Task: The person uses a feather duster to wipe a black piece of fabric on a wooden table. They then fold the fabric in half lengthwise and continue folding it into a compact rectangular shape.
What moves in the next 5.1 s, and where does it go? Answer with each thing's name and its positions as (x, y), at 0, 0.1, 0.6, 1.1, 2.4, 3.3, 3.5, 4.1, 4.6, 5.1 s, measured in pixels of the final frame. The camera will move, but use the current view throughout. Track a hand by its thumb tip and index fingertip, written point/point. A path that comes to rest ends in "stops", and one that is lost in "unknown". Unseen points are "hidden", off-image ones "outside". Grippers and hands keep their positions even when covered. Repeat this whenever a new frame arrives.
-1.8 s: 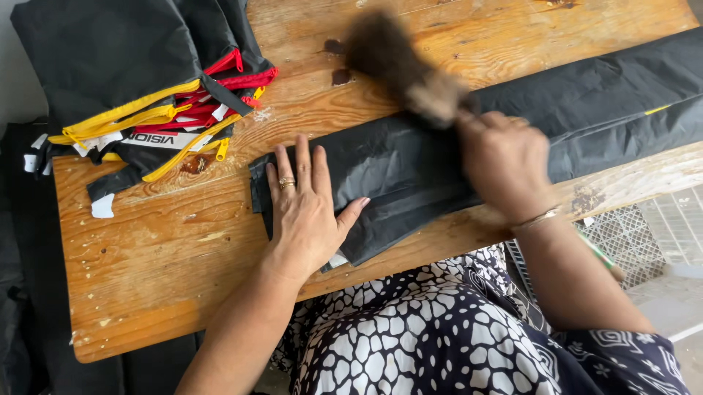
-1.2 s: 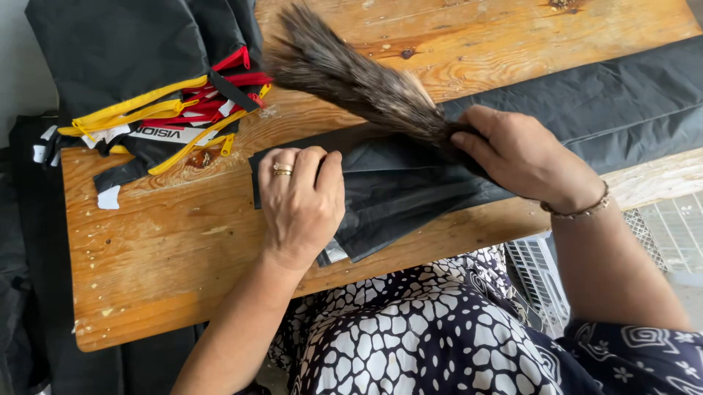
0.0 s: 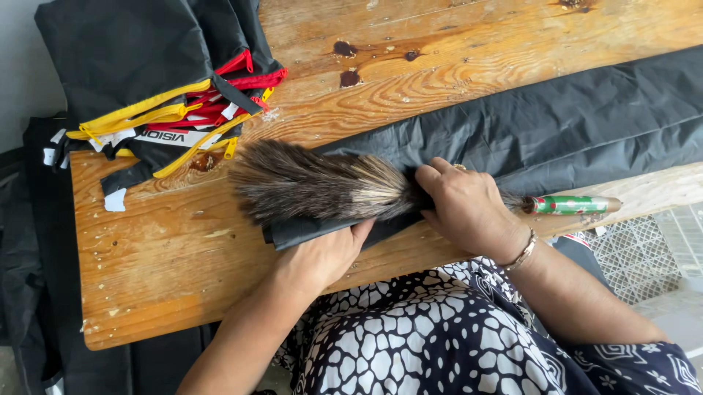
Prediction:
feather duster with green handle: (398, 192) (398, 193) (405, 181) (564, 101) (417, 163) (519, 128) (428, 156) (513, 118) (472, 108) (560, 92)
long folded black fabric: (505, 143) (506, 144) (504, 143) (500, 145) (478, 142) (390, 182) (388, 189) (311, 202) (316, 198) (310, 192)
left hand: (373, 219)/(353, 197) (368, 223)/(348, 205) (356, 221)/(368, 208) (355, 215)/(365, 191) (346, 229)/(320, 228) (320, 235)/(284, 192) (361, 204)/(336, 159) (314, 216)/(284, 182) (388, 171)/(391, 175) (401, 186)/(395, 191)
right hand: (429, 215)/(429, 191) (424, 217)/(427, 188) (423, 198)/(418, 176) (578, 134)/(572, 91) (436, 188)/(405, 169) (530, 156)/(512, 128) (452, 193)/(424, 160) (520, 142)/(508, 112) (495, 135)/(472, 96) (559, 121)/(553, 93)

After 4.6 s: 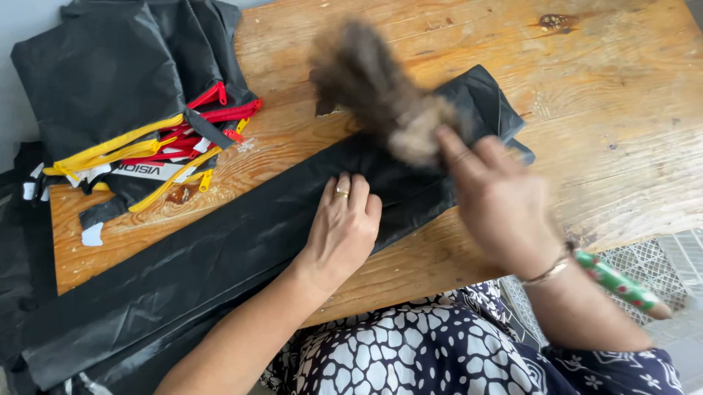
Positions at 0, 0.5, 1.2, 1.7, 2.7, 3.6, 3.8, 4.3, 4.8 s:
feather duster with green handle: (442, 140) (537, 118) (528, 115) (477, 134) (485, 112) (409, 185) (496, 102) (443, 143) (552, 74)
long folded black fabric: (288, 230) (280, 226) (273, 236) (270, 235) (267, 234) (268, 233) (266, 230) (269, 230) (269, 239)
left hand: (361, 202)/(366, 205) (373, 218)/(367, 223) (390, 217)/(391, 193) (388, 220)/(391, 196) (388, 222)/(389, 195) (388, 225)/(380, 213) (388, 221)/(389, 194) (389, 217)/(391, 191) (321, 220)/(322, 196)
right hand: (466, 168)/(441, 130) (537, 148)/(531, 118) (525, 131)/(524, 106) (492, 159)/(464, 137) (505, 140)/(479, 113) (431, 194)/(407, 179) (504, 116)/(484, 103) (459, 168)/(433, 142) (514, 99)/(560, 107)

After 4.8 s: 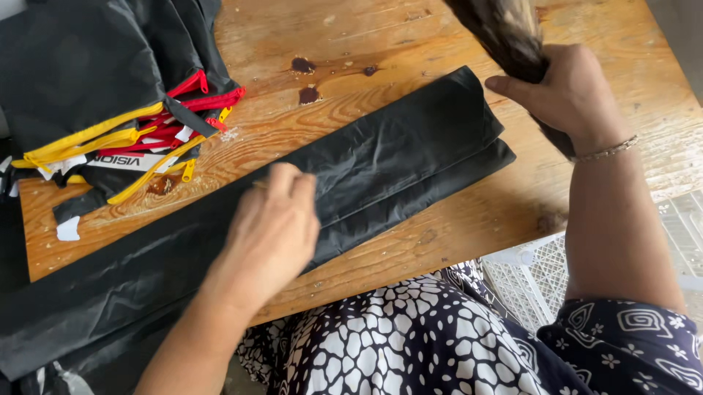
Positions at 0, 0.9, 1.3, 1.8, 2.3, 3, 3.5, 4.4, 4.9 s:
feather duster with green handle: (527, 60) (454, 81) (478, 102) (454, 120) (466, 129) (497, 114) (455, 132) (372, 168) (478, 120)
long folded black fabric: (258, 225) (277, 212) (318, 171) (325, 192) (328, 193) (329, 190) (337, 194) (375, 176) (376, 180)
left hand: (310, 204)/(310, 181) (283, 204)/(253, 187) (299, 193)/(310, 215) (349, 200)/(322, 176) (317, 160)/(290, 153) (309, 157)/(287, 152) (300, 163)/(279, 160) (255, 174)/(239, 184) (252, 175)/(241, 180)
right hand: (493, 85)/(535, 92) (438, 111)/(471, 88) (483, 132)/(506, 142) (434, 142)/(472, 76) (476, 152)/(449, 129) (508, 136)/(493, 114) (471, 158)/(444, 131) (400, 200)/(365, 169) (486, 145)/(472, 116)

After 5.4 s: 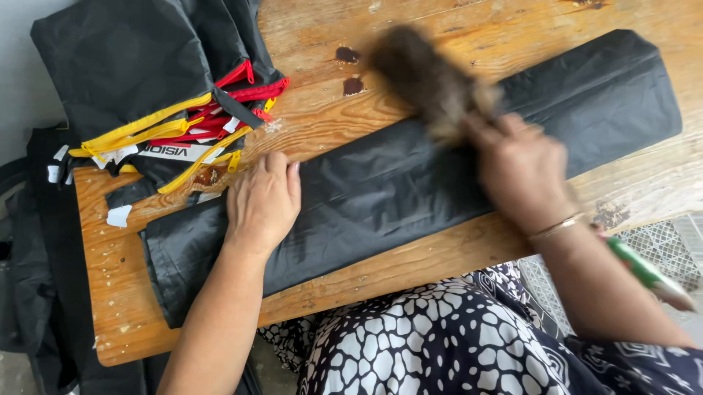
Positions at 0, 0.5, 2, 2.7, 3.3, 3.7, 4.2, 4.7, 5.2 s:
feather duster with green handle: (475, 121) (465, 146) (453, 125) (387, 170) (520, 92) (429, 170) (437, 151) (520, 115) (534, 101)
long folded black fabric: (417, 178) (457, 169) (458, 164) (464, 147) (453, 165) (450, 161) (418, 168) (372, 188) (389, 187)
left hand: (296, 168)/(284, 171) (340, 139)/(319, 146) (403, 201)/(402, 161) (403, 209)/(398, 190) (391, 214)/(373, 156) (382, 208)/(358, 159) (421, 192)/(405, 135) (378, 209)/(358, 155) (446, 195)/(422, 142)
right hand: (487, 142)/(469, 129) (485, 172)/(459, 140) (491, 143)/(451, 111) (387, 173)/(357, 171) (529, 123)/(503, 100) (450, 187)/(426, 172) (463, 180)/(436, 157) (535, 140)/(516, 115) (547, 131)/(533, 103)

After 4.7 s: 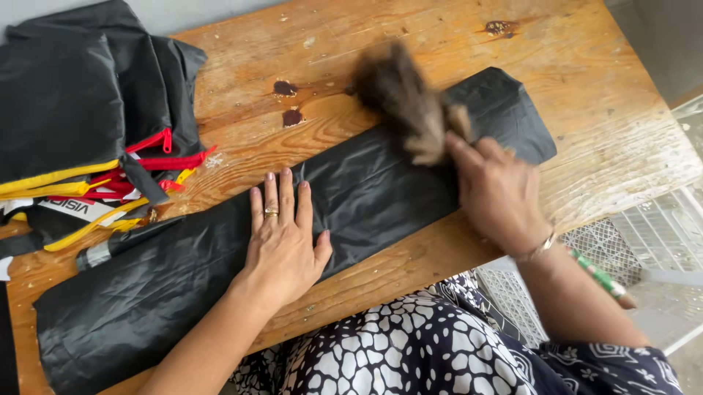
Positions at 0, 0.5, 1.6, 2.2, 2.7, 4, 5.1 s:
feather duster with green handle: (448, 140) (461, 126) (505, 99) (457, 106) (404, 149) (333, 113) (338, 114)
long folded black fabric: (319, 217) (335, 214) (300, 232) (295, 235) (296, 233) (330, 245) (342, 250)
left hand: (326, 237)/(302, 186) (390, 218)/(363, 170) (372, 198)/(343, 156) (370, 202)/(342, 158) (371, 203)/(341, 160) (341, 232)/(322, 202) (341, 249)/(330, 209)
right hand: (463, 163)/(446, 141) (476, 153)/(461, 128) (511, 120)/(498, 98) (474, 123)/(453, 111) (421, 165)/(405, 156) (328, 138)/(315, 98) (398, 218)/(380, 180)

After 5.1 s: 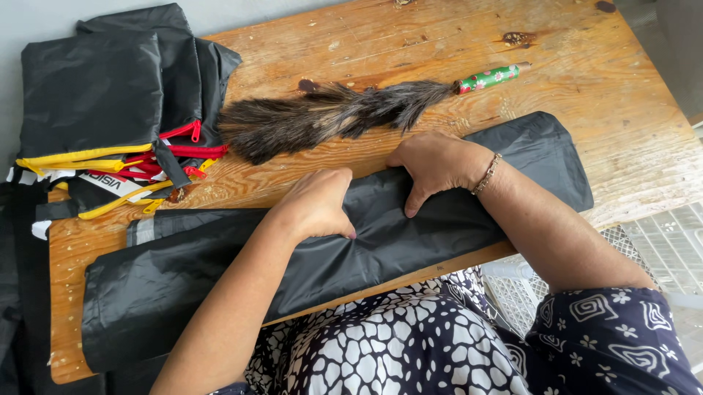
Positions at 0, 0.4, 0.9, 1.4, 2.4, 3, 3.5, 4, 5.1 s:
long folded black fabric: (351, 239) (343, 211) (371, 206) (368, 207) (386, 195) (377, 191) (374, 187) (382, 185) (375, 192)
left hand: (351, 236)/(343, 199) (343, 203)/(347, 193) (363, 246)/(370, 220) (362, 211)/(355, 163) (362, 224)/(327, 170) (365, 232)/(334, 168) (355, 218)/(354, 179) (363, 215)/(374, 198) (375, 227)/(345, 178)
right hand: (407, 212)/(393, 177) (423, 189)/(429, 163) (455, 238)/(448, 203) (375, 229)/(368, 178) (398, 202)/(414, 141) (401, 198)/(416, 138) (421, 225)/(422, 219) (409, 225)/(410, 211) (378, 222)/(372, 169)

